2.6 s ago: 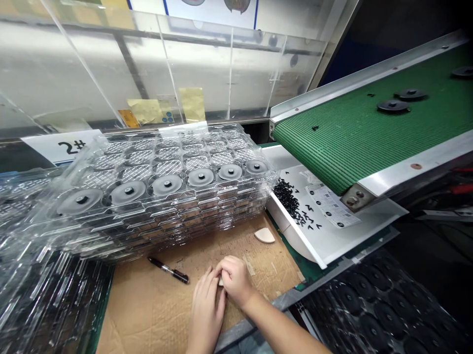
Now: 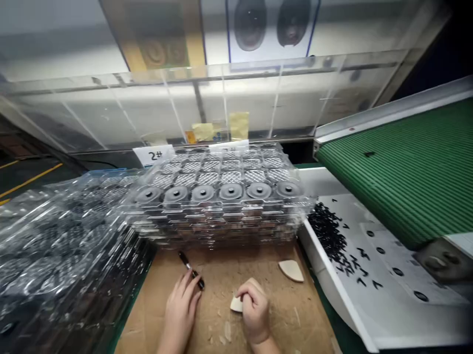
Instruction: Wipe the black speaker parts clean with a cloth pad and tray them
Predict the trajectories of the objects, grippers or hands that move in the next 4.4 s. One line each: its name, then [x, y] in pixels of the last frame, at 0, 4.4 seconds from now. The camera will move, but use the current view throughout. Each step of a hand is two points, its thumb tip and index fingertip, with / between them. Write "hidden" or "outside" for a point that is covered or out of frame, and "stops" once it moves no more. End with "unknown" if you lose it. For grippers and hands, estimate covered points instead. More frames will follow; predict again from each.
white wedge-shaped cloth pad: [236, 304] outside
right hand: [248, 293]/[238, 302] outside

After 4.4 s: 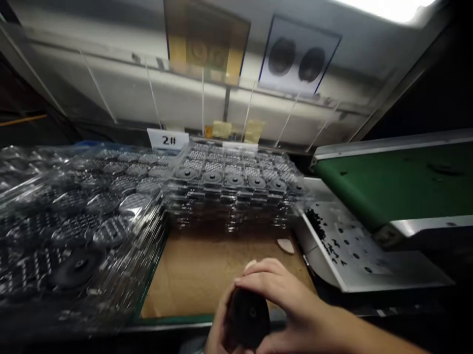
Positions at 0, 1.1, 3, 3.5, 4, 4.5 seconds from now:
white wedge-shaped cloth pad: [251, 265] [251, 303] hidden [248, 294] [254, 286] [263, 275]
black speaker part: hidden [224, 276] [254, 298] [228, 276] [246, 282] [268, 290]
right hand: outside/[236, 284] [253, 300]/[249, 293] [257, 265]/[243, 266] [249, 289]/[243, 289] [241, 273]/[227, 270] [273, 275]/[258, 285]

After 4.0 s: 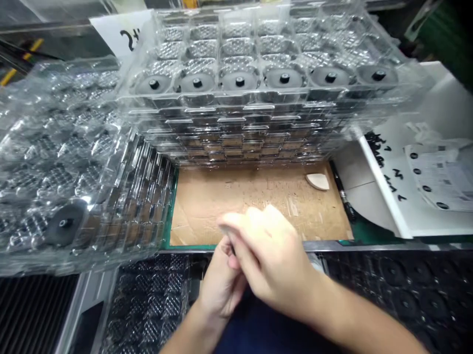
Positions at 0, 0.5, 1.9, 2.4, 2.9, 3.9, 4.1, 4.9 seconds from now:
white wedge-shaped cloth pad: [269, 240] [282, 252] hidden [283, 217] [241, 257] [328, 240] [327, 244] [331, 234]
black speaker part: [256, 246] [290, 264] hidden [238, 237] [258, 239] [304, 245] [295, 257] [279, 254]
left hand: [242, 250]/[247, 223] [298, 259]/[295, 232] unknown
right hand: [244, 244]/[225, 235] [303, 257]/[272, 266] [291, 247]/[262, 250] [279, 225]/[270, 215] [270, 264]/[248, 258] [329, 240]/[317, 228] [350, 254]/[330, 225] [335, 236]/[331, 215]

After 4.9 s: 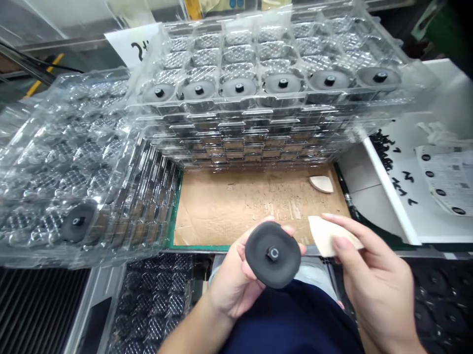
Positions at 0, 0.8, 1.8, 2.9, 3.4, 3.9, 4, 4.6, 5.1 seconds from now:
white wedge-shaped cloth pad: [330, 236] [310, 272] [301, 221] [247, 280] [291, 234] [286, 237] [285, 238] [286, 240] [286, 242]
black speaker part: [273, 255] [270, 253] [262, 235] hidden [261, 261] [264, 260] [265, 260] [266, 262] [256, 246]
left hand: [277, 263]/[274, 222] [266, 263]/[269, 224] [252, 243]/[260, 218] unknown
right hand: [334, 238]/[330, 217] [312, 279]/[280, 262] [297, 226]/[285, 211] [267, 270]/[243, 277] [292, 232]/[281, 225] [288, 236]/[277, 228] [288, 236]/[276, 229] [286, 240]/[273, 232] [283, 242]/[270, 234]

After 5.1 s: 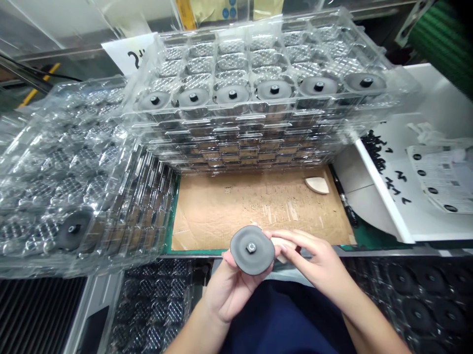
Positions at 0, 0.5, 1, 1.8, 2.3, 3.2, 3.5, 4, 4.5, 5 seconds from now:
white wedge-shaped cloth pad: [282, 245] [281, 246] [281, 246] [285, 248] [282, 245] [276, 248] [276, 248] [280, 245] [280, 250] [289, 232]
black speaker part: [252, 250] [250, 242] [250, 244] [257, 263] [265, 275] [265, 307] [264, 307] [261, 270] [252, 240] [255, 244]
left hand: [230, 251]/[253, 223] [229, 241]/[249, 226] [230, 243]/[250, 228] [242, 271]/[260, 238] [265, 283]/[275, 246] [229, 327]/[266, 266] [232, 324]/[267, 267] [250, 268]/[265, 240] [238, 235]/[251, 226] [245, 249]/[256, 232]
right hand: [279, 245]/[267, 237] [278, 244]/[266, 236] [278, 245]/[266, 235] [280, 249]/[268, 241] [279, 247]/[268, 238] [279, 245]/[267, 237] [279, 245]/[267, 238] [278, 246]/[266, 238] [278, 247]/[266, 238] [288, 235]/[275, 223]

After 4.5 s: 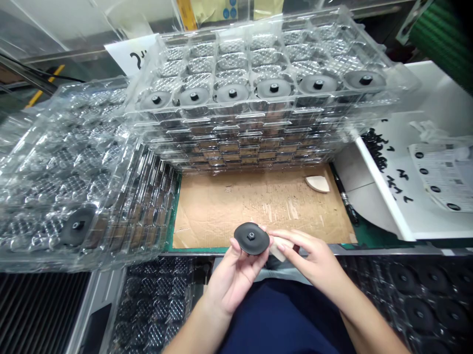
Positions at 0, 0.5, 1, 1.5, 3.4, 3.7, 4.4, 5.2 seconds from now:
white wedge-shaped cloth pad: [279, 248] [288, 229] [256, 277] [278, 252] [249, 267] [238, 253] [284, 235] [277, 243]
black speaker part: [251, 238] [254, 241] [253, 254] [258, 246] hidden hidden [252, 260] [253, 245]
left hand: [238, 233]/[250, 224] [244, 245]/[256, 229] [255, 272]/[258, 228] [252, 265]/[255, 221] unknown
right hand: [277, 244]/[266, 236] [286, 231]/[275, 220] [269, 273]/[249, 265] [291, 270]/[273, 253] [270, 261]/[245, 273] [263, 250]/[239, 256] [292, 237]/[280, 229] [277, 233]/[269, 230]

